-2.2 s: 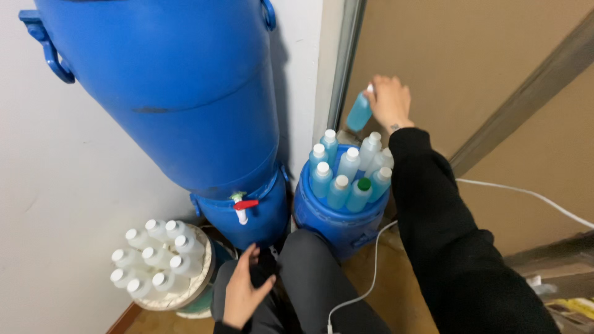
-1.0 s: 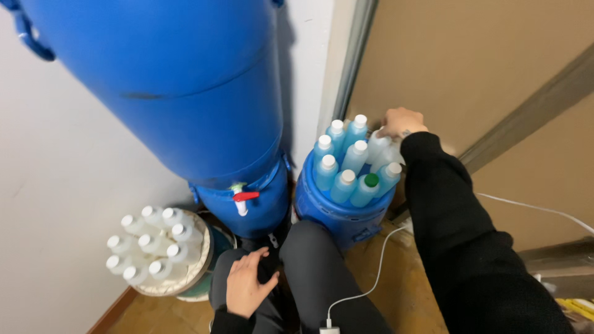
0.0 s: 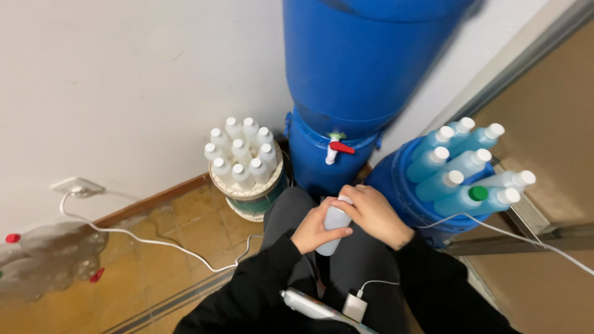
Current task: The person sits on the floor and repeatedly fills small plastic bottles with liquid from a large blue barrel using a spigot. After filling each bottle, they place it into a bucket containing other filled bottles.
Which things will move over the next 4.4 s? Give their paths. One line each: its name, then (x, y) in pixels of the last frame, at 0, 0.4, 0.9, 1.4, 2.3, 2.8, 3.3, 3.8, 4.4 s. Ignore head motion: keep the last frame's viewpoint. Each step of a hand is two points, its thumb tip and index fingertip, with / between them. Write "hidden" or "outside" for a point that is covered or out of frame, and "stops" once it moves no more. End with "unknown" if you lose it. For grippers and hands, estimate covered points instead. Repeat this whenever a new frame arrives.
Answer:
small translucent plastic bottle: (333, 228) (329, 230) (326, 240) (324, 190) (322, 177) stops
white screw cap: (345, 199) (344, 203) (342, 223) (359, 185) hidden hidden hidden hidden hidden
left hand: (351, 233)/(344, 205) (347, 234)/(347, 205) (340, 253)/(345, 225) (335, 205)/(330, 179) (327, 190)/(319, 169) stops
right hand: (335, 203)/(342, 204) (327, 209)/(327, 200) (338, 227)/(335, 223) (348, 178)/(351, 190) (327, 156)/(344, 159) (325, 154)/(342, 163) (357, 174)/(360, 185) (347, 182)/(354, 190) (345, 189)/(348, 195)

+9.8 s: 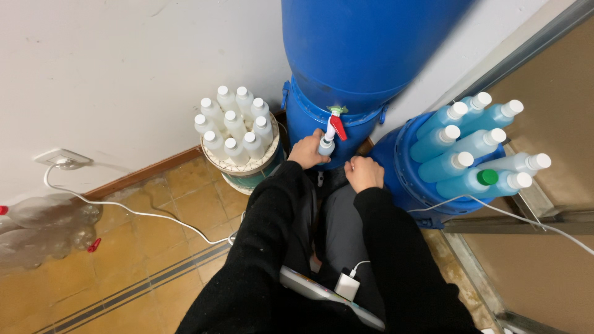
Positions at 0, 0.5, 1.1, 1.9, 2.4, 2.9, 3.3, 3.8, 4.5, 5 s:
small translucent plastic bottle: (325, 148) (325, 148) (325, 148) (325, 148) (326, 148) (325, 149) (326, 148) (326, 148) (327, 150) (331, 166)
left hand: (330, 161)/(323, 140) (329, 161)/(323, 140) (329, 161)/(323, 139) (330, 161)/(323, 140) (330, 161)/(325, 140) (331, 161)/(324, 141) (330, 161)/(324, 140) (330, 161)/(323, 140) (331, 163)/(324, 141) (332, 181)/(333, 156)
right hand: (348, 163)/(353, 174) (347, 168)/(353, 176) (346, 167)/(352, 177) (349, 163)/(355, 169) (363, 147)/(357, 134) (341, 141)/(340, 120) (341, 142)/(342, 121) (345, 140)/(343, 121) (355, 129)/(340, 119) (371, 150)/(360, 142)

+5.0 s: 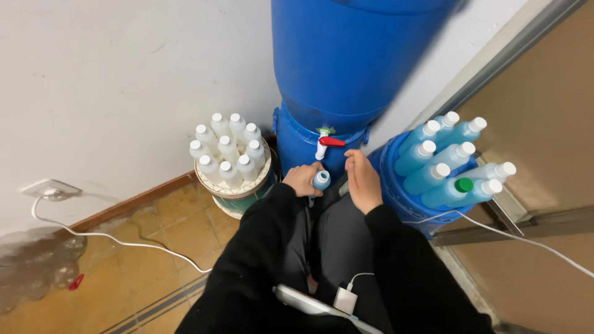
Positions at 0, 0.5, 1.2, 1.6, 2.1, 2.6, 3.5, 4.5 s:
small translucent plastic bottle: (320, 181) (356, 197) (379, 200) (382, 204) (386, 200) (410, 215) (510, 145) (492, 152)
white screw cap: hidden hidden (389, 195) (393, 200) (396, 194) (422, 208) (539, 130) (508, 142)
left hand: (322, 195)/(321, 172) (363, 212)/(352, 195) (378, 218)/(382, 190) (378, 221)/(384, 195) (380, 219)/(387, 192) (407, 228)/(413, 203) (346, 221)/(336, 179) (317, 226)/(321, 201)
right hand: (355, 163)/(346, 156) (357, 188)/(355, 180) (375, 201)/(388, 199) (374, 199)/(387, 195) (394, 196)/(402, 195) (412, 213)/(420, 208) (518, 127)/(531, 133) (508, 158)/(525, 167)

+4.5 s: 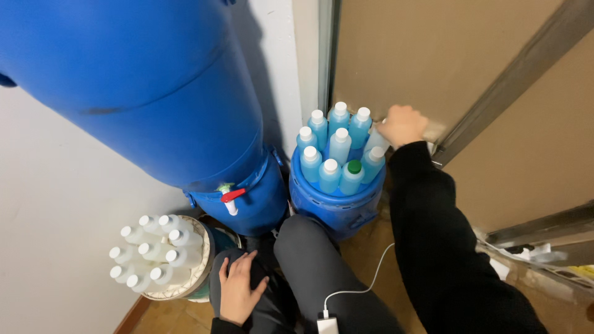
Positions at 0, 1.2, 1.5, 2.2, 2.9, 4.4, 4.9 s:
small translucent plastic bottle: (377, 139) (262, 300) (247, 312) (251, 325) (253, 227) (244, 221) (243, 221)
white screw cap: hidden (263, 273) (249, 293) (259, 296) hidden hidden hidden
left hand: (265, 278)/(255, 253) (283, 310)/(276, 282) (268, 314)/(266, 297) (250, 322)/(288, 312) (262, 235)/(255, 218) (256, 228)/(244, 219) (254, 229)/(243, 219)
right hand: (375, 124)/(393, 123) (260, 282)/(272, 271) (244, 322)/(248, 299) (266, 300)/(258, 298) (234, 207)/(247, 194) (225, 210)/(249, 206) (270, 195)/(276, 219)

